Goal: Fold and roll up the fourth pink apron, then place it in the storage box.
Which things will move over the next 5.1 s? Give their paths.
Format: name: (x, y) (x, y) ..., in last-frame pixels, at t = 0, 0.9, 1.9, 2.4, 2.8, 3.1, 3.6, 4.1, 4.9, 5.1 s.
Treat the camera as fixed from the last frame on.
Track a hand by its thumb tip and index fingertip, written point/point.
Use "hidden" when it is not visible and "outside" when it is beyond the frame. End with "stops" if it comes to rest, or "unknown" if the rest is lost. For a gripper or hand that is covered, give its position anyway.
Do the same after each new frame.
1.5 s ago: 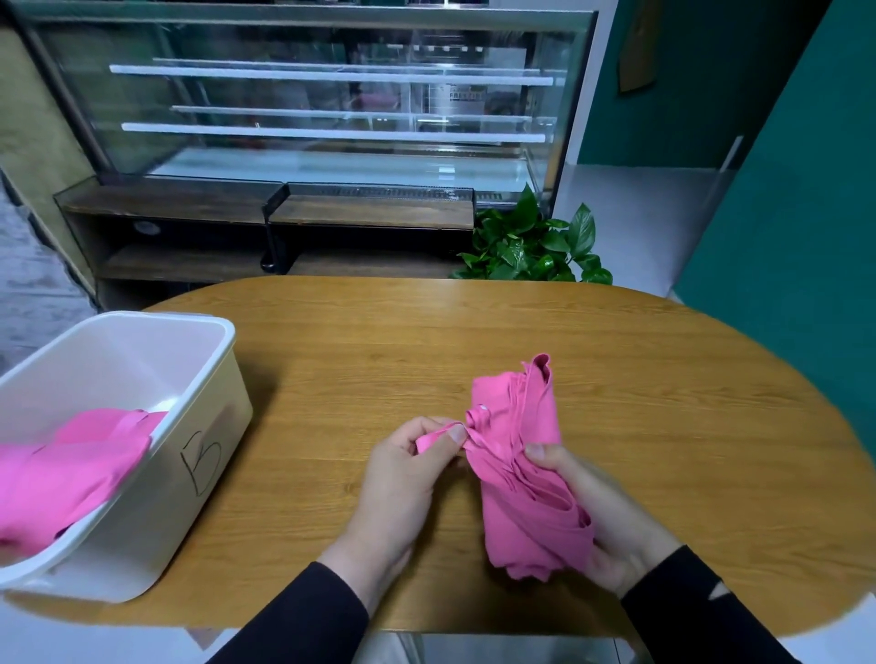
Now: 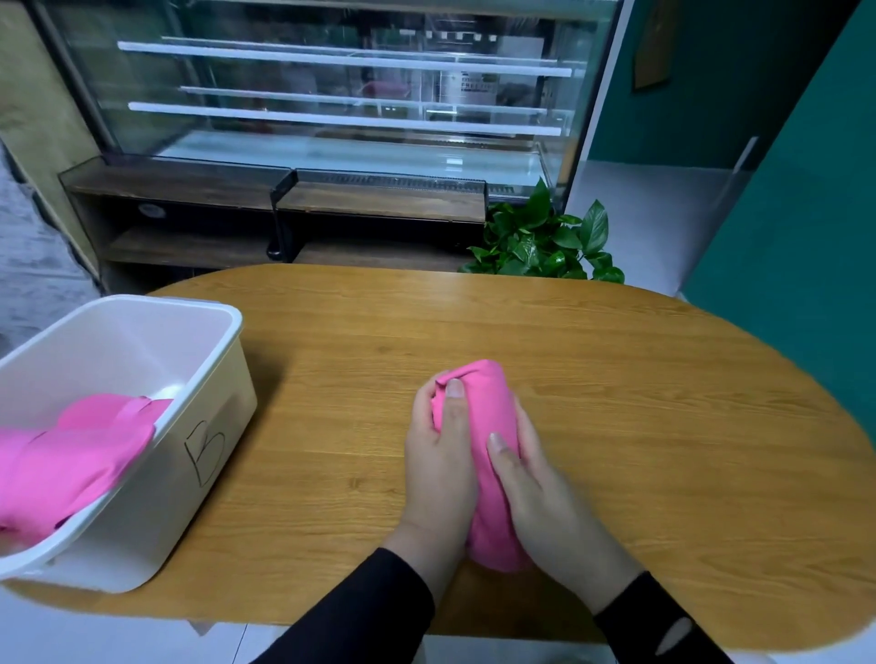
rolled pink apron: (489, 459) (522, 462) (529, 456) (531, 458) (533, 457) (521, 474) (504, 475) (488, 496) (468, 503) (464, 507)
left hand: (454, 375)/(470, 378) (478, 474)/(472, 439) (476, 453)/(479, 489) (478, 478)/(467, 471) (479, 519)/(450, 519) (463, 452)/(442, 489) (426, 424)/(448, 389) (461, 463)/(466, 414) (456, 529)/(448, 429) (464, 533)/(470, 449)
right hand: (491, 431)/(504, 383) (516, 436)/(526, 414) (524, 435)/(546, 393) (523, 439)/(550, 397) (528, 436)/(554, 394) (511, 453)/(536, 409) (496, 459)/(533, 408) (457, 524)/(476, 413) (467, 554)/(473, 445) (452, 540)/(456, 474)

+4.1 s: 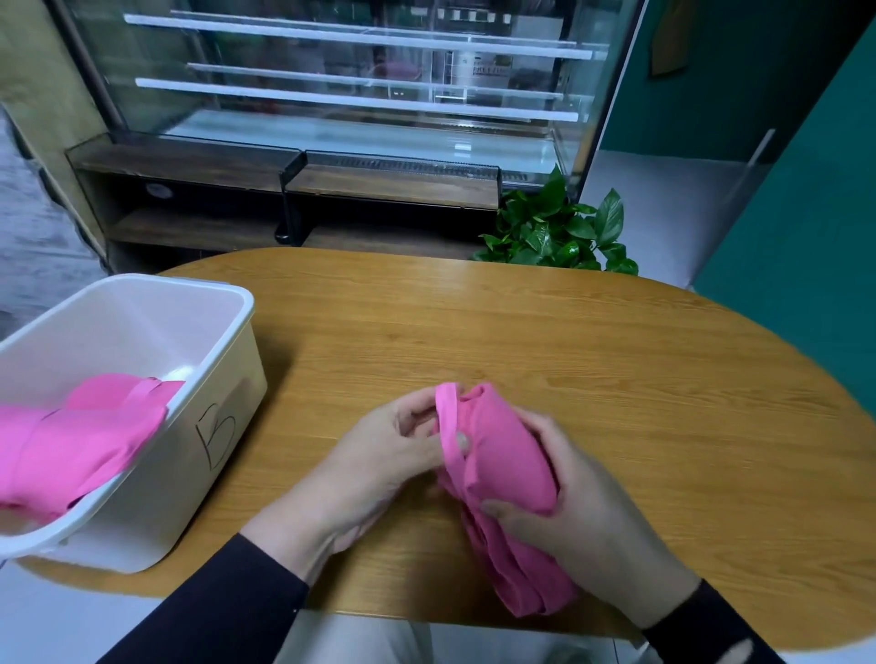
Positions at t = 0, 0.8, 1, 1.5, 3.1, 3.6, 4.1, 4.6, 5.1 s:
rolled pink apron: (506, 486) (483, 492) (479, 496) (469, 491) hidden (56, 305) (105, 384) (168, 371) (456, 346)
white plastic storage box: (123, 416) (123, 416) (123, 416) (123, 416) (123, 416) (123, 416) (123, 416) (187, 399) (471, 367)
left hand: (479, 452)/(484, 402) (471, 518)/(463, 417) (478, 523)/(485, 438) (435, 525)/(451, 436) (316, 412)/(318, 386) (302, 420)/(309, 418) (298, 411)/(306, 404) (316, 427)/(327, 415) (392, 383)/(384, 389)
right hand: (475, 513)/(496, 401) (483, 544)/(489, 433) (467, 529)/(470, 463) (487, 542)/(482, 433) unknown

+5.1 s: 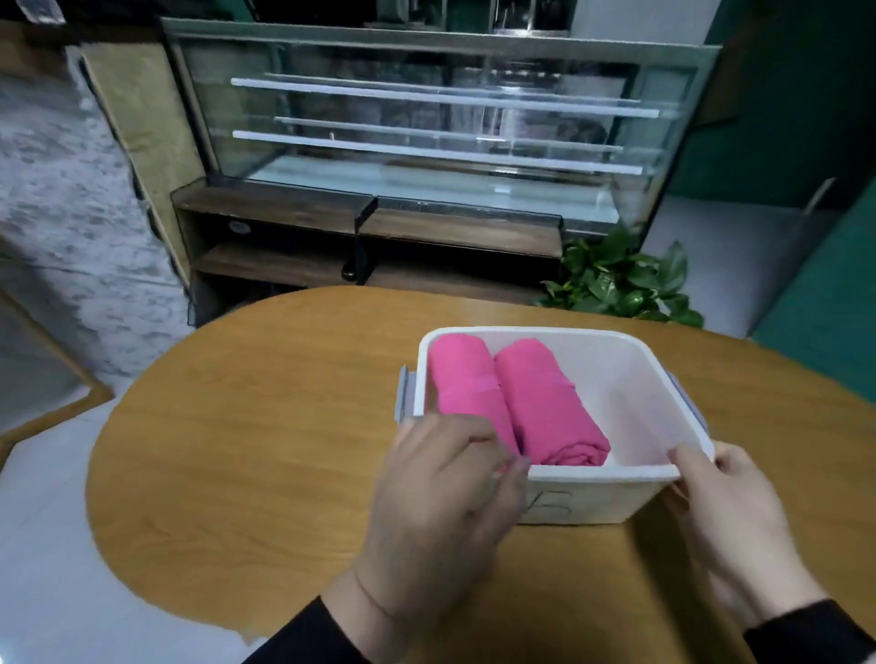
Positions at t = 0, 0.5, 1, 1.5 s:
rolled pink apron: (547, 403) (643, 429) (632, 432) (619, 423)
white plastic storage box: (554, 422) (629, 450) (628, 452) (620, 446)
left hand: (523, 449)/(511, 453) (576, 470)/(519, 442) (534, 454)/(498, 465) (509, 399)/(498, 355)
right hand: (671, 451)/(667, 445) (697, 444)/(697, 412) (645, 444)/(643, 422) (638, 447)/(633, 411)

